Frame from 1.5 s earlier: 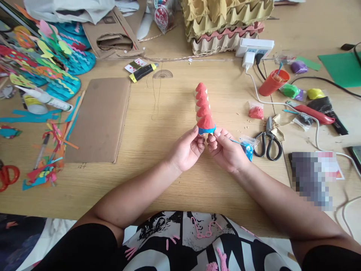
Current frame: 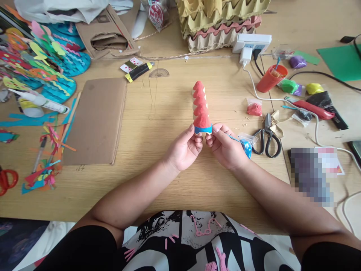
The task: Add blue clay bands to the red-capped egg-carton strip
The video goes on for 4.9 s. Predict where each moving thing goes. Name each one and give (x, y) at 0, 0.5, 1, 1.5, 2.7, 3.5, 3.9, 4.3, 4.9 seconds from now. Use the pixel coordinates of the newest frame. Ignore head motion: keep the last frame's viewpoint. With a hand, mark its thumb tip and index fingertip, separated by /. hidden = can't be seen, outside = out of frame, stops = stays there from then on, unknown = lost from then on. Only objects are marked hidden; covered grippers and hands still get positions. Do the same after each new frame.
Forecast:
thin blue sculpting tool: (229, 136) (227, 140) (226, 140) (228, 137) (230, 138) (229, 139) (230, 138) (225, 136) (221, 130)
left hand: (196, 121)/(197, 130) (192, 119)/(192, 127) (192, 118)/(193, 127) (190, 118)/(199, 133) (199, 126)/(201, 134) (198, 146)/(202, 123) (199, 143)/(200, 115) (191, 118)/(199, 130) (192, 117)/(201, 123)
right hand: (213, 125)/(213, 132) (211, 127)/(207, 137) (209, 130)/(208, 137) (212, 128)/(210, 134) (213, 128)/(212, 132) (212, 128)/(212, 134) (214, 125)/(214, 133) (211, 129)/(210, 132) (227, 116)/(213, 125)

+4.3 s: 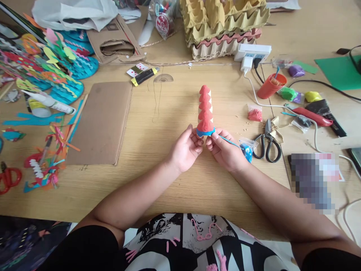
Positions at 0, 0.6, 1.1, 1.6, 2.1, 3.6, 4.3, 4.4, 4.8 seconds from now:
thin blue sculpting tool: (227, 140) (223, 134) (231, 139) (228, 132) (228, 132) (229, 133) (228, 133) (227, 132) (220, 132)
left hand: (194, 122)/(201, 133) (195, 121)/(204, 127) (192, 124)/(203, 119) (195, 127)/(205, 120) (196, 128)/(207, 121) (195, 129)/(204, 124) stops
right hand: (213, 133)/(212, 136) (229, 121)/(215, 129) (216, 134)/(217, 133) (218, 130)/(221, 137) (221, 127)/(221, 135) (216, 129)/(221, 137) (216, 130)/(221, 137) (218, 129)/(222, 137) (219, 128)/(222, 136)

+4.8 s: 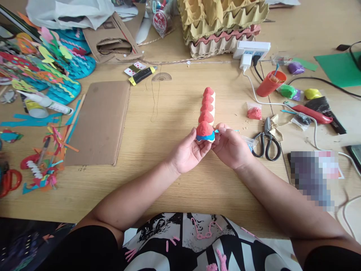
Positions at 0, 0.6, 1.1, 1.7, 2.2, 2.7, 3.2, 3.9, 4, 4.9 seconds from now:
red-capped egg-carton strip: (207, 115) (205, 114) (205, 114) (205, 113) (202, 112) (202, 113) (200, 113) (198, 113) (198, 114) (193, 114)
thin blue sculpting tool: (219, 131) (227, 134) (229, 134) (228, 134) (228, 136) (228, 136) (227, 134) (230, 139) (229, 142) (229, 144)
right hand: (218, 126)/(221, 134) (215, 132)/(218, 138) (214, 134)/(218, 138) (214, 132)/(219, 136) (213, 136)/(217, 137) (213, 134)/(216, 136) (212, 133)/(216, 135) (214, 135)/(218, 138) (210, 138)/(216, 141) (210, 138)/(215, 141)

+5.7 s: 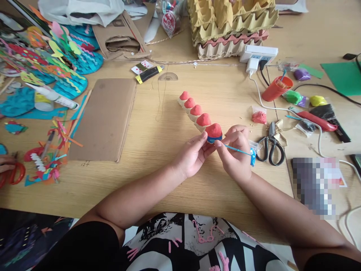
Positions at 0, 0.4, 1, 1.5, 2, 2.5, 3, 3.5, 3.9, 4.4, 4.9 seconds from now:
red-capped egg-carton strip: (199, 115) (200, 114) (200, 115) (200, 114) (201, 114) (204, 113) (209, 115) stops
thin blue sculpting tool: (235, 149) (234, 149) (233, 150) (236, 143) (235, 146) (237, 137) (234, 136) (235, 137) stops
left hand: (207, 130)/(214, 131) (206, 131)/(212, 129) (205, 130)/(213, 129) (203, 130)/(212, 127) (204, 130)/(212, 129) (200, 129)/(209, 127) stops
right hand: (214, 140)/(220, 144) (216, 139)/(222, 144) (214, 142)/(220, 145) (218, 136)/(225, 141) (215, 138)/(223, 142) (227, 131)/(231, 138) (224, 133)/(226, 138) (221, 135)/(226, 139) stops

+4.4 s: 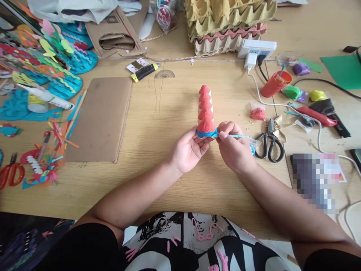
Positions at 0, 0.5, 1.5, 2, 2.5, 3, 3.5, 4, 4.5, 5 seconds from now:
thin blue sculpting tool: (234, 136) (234, 137) (234, 138) (235, 135) (229, 141) (225, 147) (218, 151) (256, 150) (240, 166) (242, 163)
plastic bag of blue clay: (253, 148) (253, 148) (253, 148) (253, 148) (253, 148) (253, 148) (253, 148) (247, 152) (231, 160) (230, 155)
left hand: (198, 126)/(204, 126) (199, 126)/(205, 127) (197, 125)/(205, 125) (197, 125)/(204, 126) (196, 121)/(203, 123) (183, 119)/(185, 126) (193, 126)/(188, 124) (220, 159)/(225, 153) (224, 153)/(220, 156) (222, 153)/(219, 158)
right hand: (219, 132)/(226, 137) (217, 133)/(224, 139) (217, 132)/(224, 139) (223, 130)/(228, 136) (210, 134)/(213, 134) (210, 136)/(212, 136) (206, 143)/(213, 143) (241, 146)/(260, 151) (230, 160)/(230, 162) (230, 159)/(233, 162)

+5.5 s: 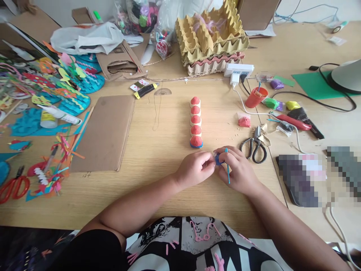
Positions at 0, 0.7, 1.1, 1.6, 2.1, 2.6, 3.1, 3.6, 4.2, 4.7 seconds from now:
thin blue sculpting tool: (228, 166) (233, 168) (230, 172) (228, 173) (231, 163) (235, 165) (235, 167) (234, 170) (238, 166) (235, 164)
plastic bag of blue clay: (218, 159) (221, 165) (219, 161) (216, 158) (219, 159) (224, 160) (224, 160) (222, 164) (226, 158) (225, 158)
left hand: (214, 162)/(210, 167) (221, 166)/(216, 171) (215, 167)/(216, 167) (212, 162)/(209, 170) (210, 155)/(206, 162) (213, 158)/(214, 154) (218, 163)/(216, 157) (216, 162)/(215, 162) (203, 146)/(204, 147) (215, 155)/(207, 146)
right hand: (221, 166)/(219, 165) (219, 162)/(220, 168) (216, 166)/(218, 170) (216, 164)/(216, 168) (211, 170)/(217, 154) (219, 163)/(221, 154) (218, 163)/(220, 155) (216, 168)/(218, 159) (218, 161)/(223, 154) (216, 162)/(220, 151)

